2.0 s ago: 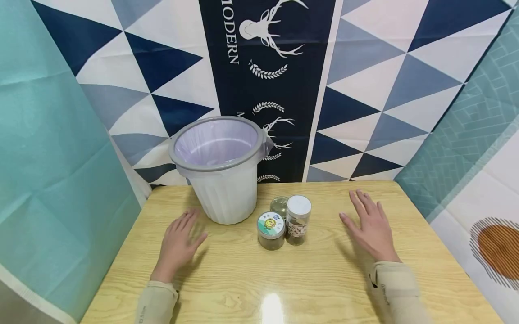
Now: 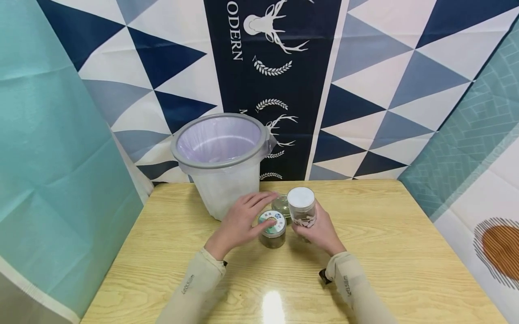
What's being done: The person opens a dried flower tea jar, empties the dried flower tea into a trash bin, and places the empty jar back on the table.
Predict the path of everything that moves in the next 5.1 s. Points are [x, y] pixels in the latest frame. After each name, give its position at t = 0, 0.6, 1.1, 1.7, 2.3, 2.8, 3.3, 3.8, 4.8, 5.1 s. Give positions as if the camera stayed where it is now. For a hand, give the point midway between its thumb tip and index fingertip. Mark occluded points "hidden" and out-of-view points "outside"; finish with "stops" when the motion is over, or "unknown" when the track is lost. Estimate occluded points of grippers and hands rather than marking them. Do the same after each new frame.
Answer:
tall clear plastic tea jar: [303, 213] [293, 215] [291, 217] [293, 217] stops
round white jar lid: [301, 197] [283, 202] [278, 206] [280, 206] stops
left hand: [286, 209] [283, 200] [291, 204] [293, 205] [294, 204] [296, 205] [293, 204] [287, 206] stops
right hand: [304, 212] [296, 218] [292, 221] [292, 221] [295, 219] stops

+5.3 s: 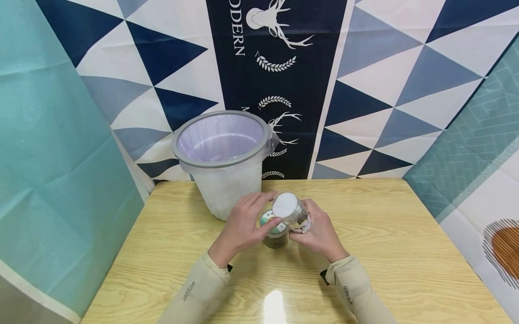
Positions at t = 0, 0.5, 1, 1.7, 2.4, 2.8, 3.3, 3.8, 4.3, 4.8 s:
left hand: [289, 206] [303, 205] [295, 207] [293, 208] [300, 210] stops

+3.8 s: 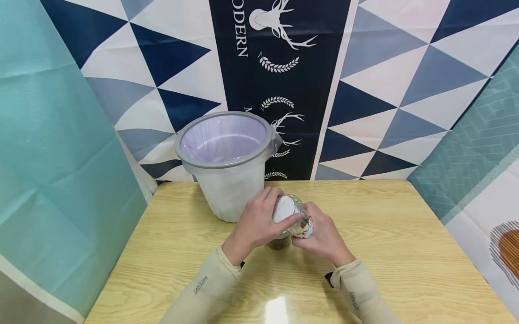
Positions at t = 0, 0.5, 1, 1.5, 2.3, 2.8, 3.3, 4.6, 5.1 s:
tall clear plastic tea jar: [301, 221] [302, 221] [303, 220] [303, 219] [307, 214] [312, 210] [314, 209] [318, 209] [321, 205]
round white jar lid: [284, 210] [284, 211] [284, 209] [280, 208] [264, 208] [244, 224] [230, 236] [233, 243] [233, 244]
left hand: [301, 207] [304, 211] [303, 208] [301, 206] [281, 207] [259, 223] [245, 232] [246, 241] [213, 205]
right hand: [304, 226] [304, 225] [305, 224] [307, 223] [313, 218] [315, 216] [318, 215] [321, 215] [324, 210]

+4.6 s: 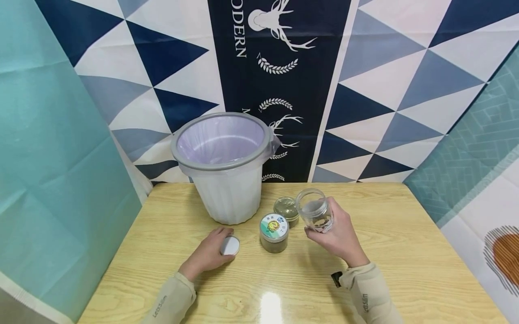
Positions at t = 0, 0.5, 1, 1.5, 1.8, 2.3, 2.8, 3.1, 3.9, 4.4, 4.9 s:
tall clear plastic tea jar: [316, 212] [319, 208] [314, 166] [288, 124] [279, 115] [273, 113] [271, 109] [270, 109] [271, 100] [272, 98] [274, 96]
left hand: [243, 244] [209, 207] [179, 147] [185, 133] [187, 130] stops
right hand: [318, 218] [322, 213] [319, 174] [296, 135] [288, 125] [283, 122] [284, 114] [282, 114] [274, 103] [273, 98] [276, 93]

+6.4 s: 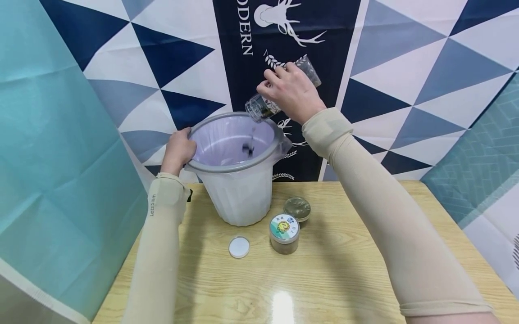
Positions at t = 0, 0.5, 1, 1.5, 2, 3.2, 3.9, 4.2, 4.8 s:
tall clear plastic tea jar: [282, 89] [277, 88] [278, 85] [276, 83] [271, 81] [264, 86] [262, 91] [266, 94] [270, 97]
right hand: [281, 86] [277, 86] [277, 81] [275, 81] [269, 79] [260, 89] [261, 94] [265, 97] [267, 92]

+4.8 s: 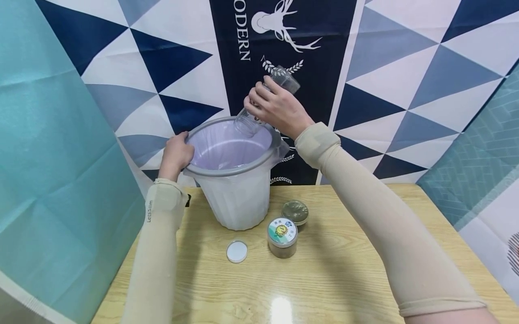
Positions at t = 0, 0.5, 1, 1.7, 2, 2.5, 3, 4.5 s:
tall clear plastic tea jar: [267, 101] [271, 104] [278, 97] [310, 100] [322, 110] [338, 125] [345, 143] [340, 180]
left hand: [195, 137] [195, 129] [232, 121] [307, 150] [321, 158] [334, 168] [345, 181] [344, 201]
right hand: [264, 96] [272, 100] [289, 96] [321, 103] [330, 113] [345, 128] [351, 145] [348, 182]

